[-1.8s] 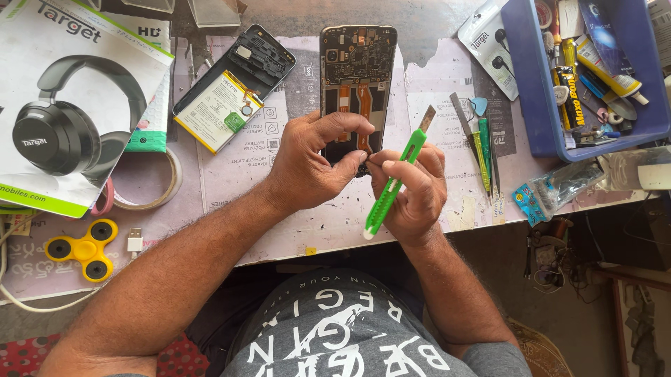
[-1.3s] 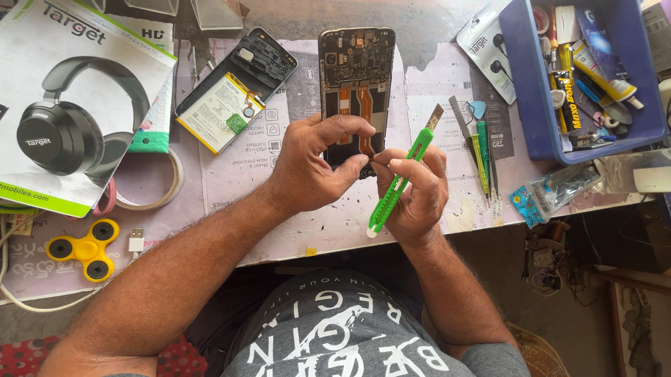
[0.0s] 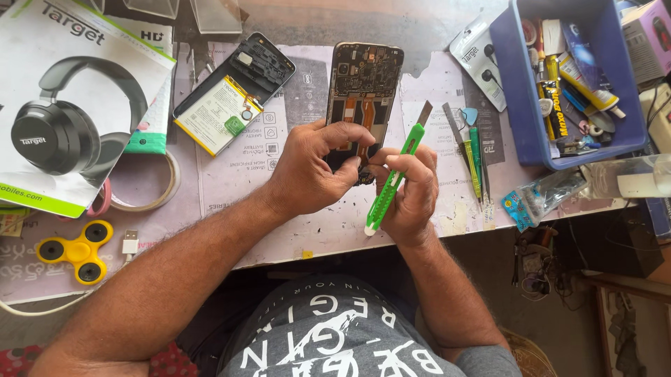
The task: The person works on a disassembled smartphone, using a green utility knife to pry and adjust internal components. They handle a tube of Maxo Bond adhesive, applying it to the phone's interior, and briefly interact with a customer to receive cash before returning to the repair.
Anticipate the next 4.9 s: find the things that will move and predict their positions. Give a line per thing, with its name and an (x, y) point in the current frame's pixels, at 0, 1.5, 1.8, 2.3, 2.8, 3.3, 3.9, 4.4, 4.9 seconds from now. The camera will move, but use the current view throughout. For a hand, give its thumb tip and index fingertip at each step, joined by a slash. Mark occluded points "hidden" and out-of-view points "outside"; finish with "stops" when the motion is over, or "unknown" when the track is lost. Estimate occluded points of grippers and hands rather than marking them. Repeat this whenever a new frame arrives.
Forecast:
disassembled smartphone with orange flex cables: (361, 112) (351, 113) (341, 105) (344, 107) (347, 111) (344, 113) (353, 113) (360, 125) (356, 137)
green utility knife: (396, 174) (396, 166) (417, 174) (386, 196) (402, 194) (427, 176) (408, 187) stops
left hand: (354, 159)/(368, 141) (359, 163)/(364, 145) (355, 156)/(356, 136) (356, 162)/(357, 142) (353, 162)/(357, 143) (331, 154)/(353, 144) (325, 151)/(342, 93) (330, 149)/(320, 71) (333, 147)/(333, 79)
right hand: (371, 163)/(391, 162) (362, 160)/(386, 160) (380, 167)/(409, 166) (359, 190)/(379, 191) (376, 187)/(395, 185) (422, 173)/(417, 173) (424, 185)/(430, 185) (569, 184)/(588, 184) (538, 139)/(564, 118)

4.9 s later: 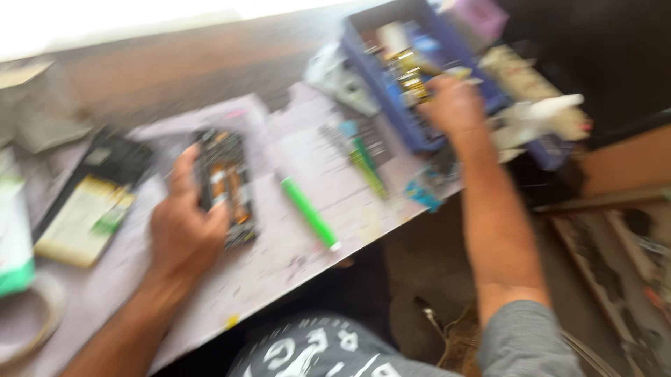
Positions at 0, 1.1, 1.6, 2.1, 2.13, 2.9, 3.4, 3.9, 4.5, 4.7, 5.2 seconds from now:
green utility knife: (308, 210) (308, 210) (308, 210) hidden hidden hidden (298, 185) (351, 165) stops
yellow and black Maxo Bond tube: (412, 80) (352, 144) (291, 168) (283, 179) (283, 181) (288, 181) (230, 149) (268, 180) (286, 180) (288, 183) (292, 181)
small black tube cap: hidden (355, 193) (261, 189) (254, 186) (253, 185) (242, 180) (173, 164) (209, 174) (247, 185) stops
left hand: (218, 202)/(188, 143) (211, 202)/(188, 172) (255, 209)/(245, 193) (234, 190)/(233, 190) (232, 186)/(233, 190) (243, 205)/(232, 176) (192, 170)/(188, 154) (236, 194)/(231, 174) (245, 199)/(237, 188) stops
right hand: (418, 110)/(430, 84) (362, 142)/(345, 127) (302, 172)/(294, 151) (286, 183)/(280, 160) (284, 185)/(278, 161) (293, 186)/(284, 161) (307, 198)/(305, 171) (278, 218)/(292, 145) (301, 177)/(301, 154) stops

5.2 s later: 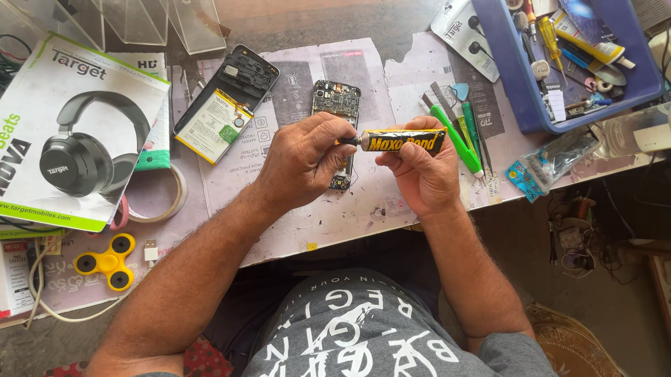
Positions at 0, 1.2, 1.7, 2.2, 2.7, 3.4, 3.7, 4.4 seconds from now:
disassembled smartphone with orange flex cables: (334, 131) (334, 131) (334, 131) (335, 149) (338, 139) (345, 144) (347, 138) (322, 91)
yellow and black Maxo Bond tube: (403, 140) (440, 143) (462, 151) (475, 158) (470, 157) (455, 144) (451, 143) (420, 160)
small black tube cap: (347, 140) hidden (385, 192) stops
left hand: (354, 150)/(350, 136) (376, 186)/(378, 186) (326, 162)/(299, 127) (363, 172)/(309, 120) (351, 168)/(302, 129) (366, 157)/(313, 116) (364, 151)/(323, 120) (303, 68)/(317, 68)
right hand: (408, 147)/(413, 125) (461, 146)/(448, 127) (482, 155)/(467, 138) (503, 150)/(484, 149) (501, 150)/(482, 148) (483, 139)/(461, 139) (482, 136)/(461, 137) (415, 172)/(429, 164)

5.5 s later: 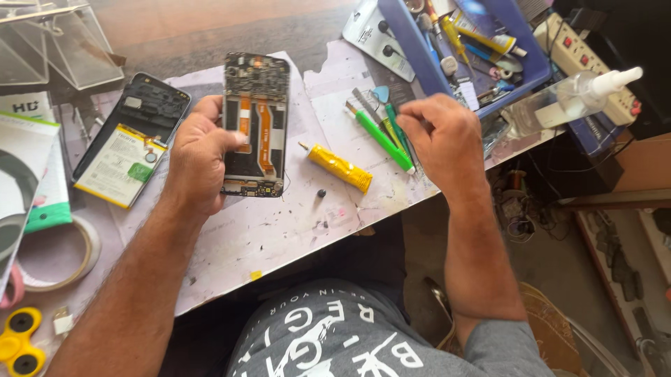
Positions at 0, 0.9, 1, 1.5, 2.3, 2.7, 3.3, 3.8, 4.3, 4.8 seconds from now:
disassembled smartphone with orange flex cables: (255, 126) (234, 96) (234, 99) (226, 100) (226, 97) (236, 98) (232, 91) (161, 54) (142, 60) (178, 68)
green utility knife: (382, 138) (406, 134) (420, 137) (354, 152) (401, 153) (401, 148) (400, 145) (391, 137) (472, 78) (492, 63)
yellow and black Maxo Bond tube: (340, 168) (340, 168) (340, 168) (340, 168) (352, 155) (348, 155) (347, 150) (343, 146) (416, 88) (441, 85)
left hand: (239, 133)/(248, 101) (233, 118)/(253, 115) (232, 119)/(251, 115) (230, 119)/(243, 110) (237, 120)/(243, 107) (258, 132)/(253, 109) (267, 132)/(248, 87) (225, 105)/(170, 44) (203, 109)/(155, 53) (221, 112)/(186, 61)
right hand: (397, 119)/(403, 111) (433, 125)/(420, 102) (425, 141)/(410, 116) (339, 159)/(345, 143) (348, 170)/(386, 143) (350, 168)/(386, 139) (346, 166)/(382, 136) (343, 155)/(373, 121) (416, 98)/(450, 64) (447, 90)/(469, 53)

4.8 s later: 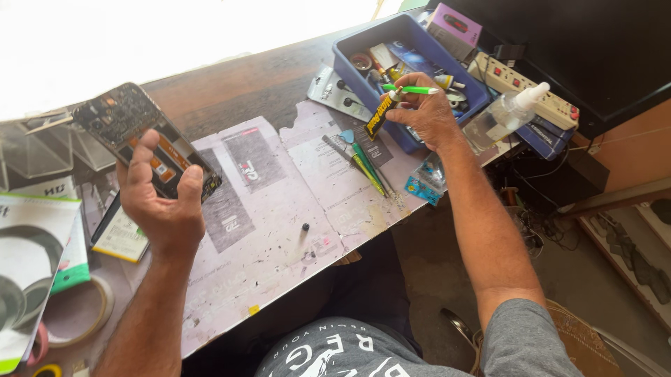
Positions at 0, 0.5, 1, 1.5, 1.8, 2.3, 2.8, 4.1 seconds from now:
disassembled smartphone with orange flex cables: (150, 147) (165, 152) (171, 155) (174, 155) (175, 155) (192, 159) (209, 153) (218, 160)
green utility knife: (409, 90) (410, 92) (411, 91) (413, 91) (420, 88) (324, 208) (310, 220) (304, 213)
left hand: (190, 173)/(156, 140) (200, 175)/(172, 144) (204, 178)/(178, 148) (208, 180)/(180, 150) (208, 179)/(182, 147) (203, 205)/(192, 142) (217, 200)/(226, 170) (211, 210)/(225, 173)
right hand: (386, 118)/(395, 86) (386, 119)/(395, 89) (388, 119)/(396, 88) (388, 120)/(396, 90) (398, 113)/(409, 81) (322, 210)/(313, 196) (305, 241)/(299, 222) (293, 224)/(289, 212)

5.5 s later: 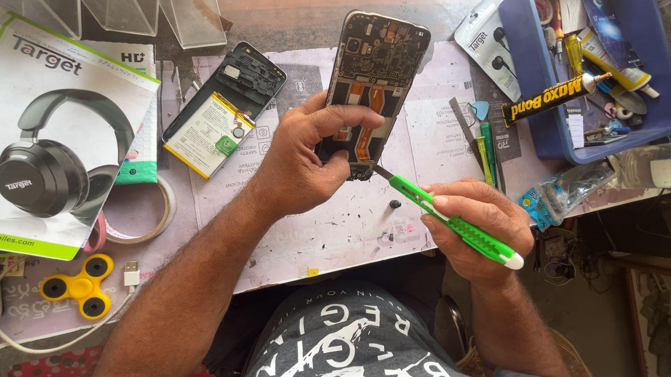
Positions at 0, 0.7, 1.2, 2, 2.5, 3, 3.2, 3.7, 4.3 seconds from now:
disassembled smartphone with orange flex cables: (368, 96) (368, 92) (367, 94) (369, 92) (371, 92) (364, 92) (363, 90) (363, 91) (357, 87)
green utility knife: (449, 217) (449, 196) (449, 195) (444, 197) (443, 197) (437, 206) (423, 219) (417, 222) (452, 205)
left hand: (342, 152)/(379, 123) (341, 149)/(381, 113) (342, 160)/(383, 106) (345, 163)/(384, 94) (358, 164)/(384, 92) (337, 159)/(378, 85) (333, 158)/(375, 83) (341, 147)/(373, 87) (340, 143)/(372, 83)
right hand: (421, 212)/(438, 196) (430, 197)/(442, 180) (429, 197)/(441, 178) (422, 198)/(433, 180) (420, 198)/(431, 180) (411, 207)/(426, 190) (398, 217)/(413, 202) (395, 223)/(404, 211) (438, 193)/(442, 190)

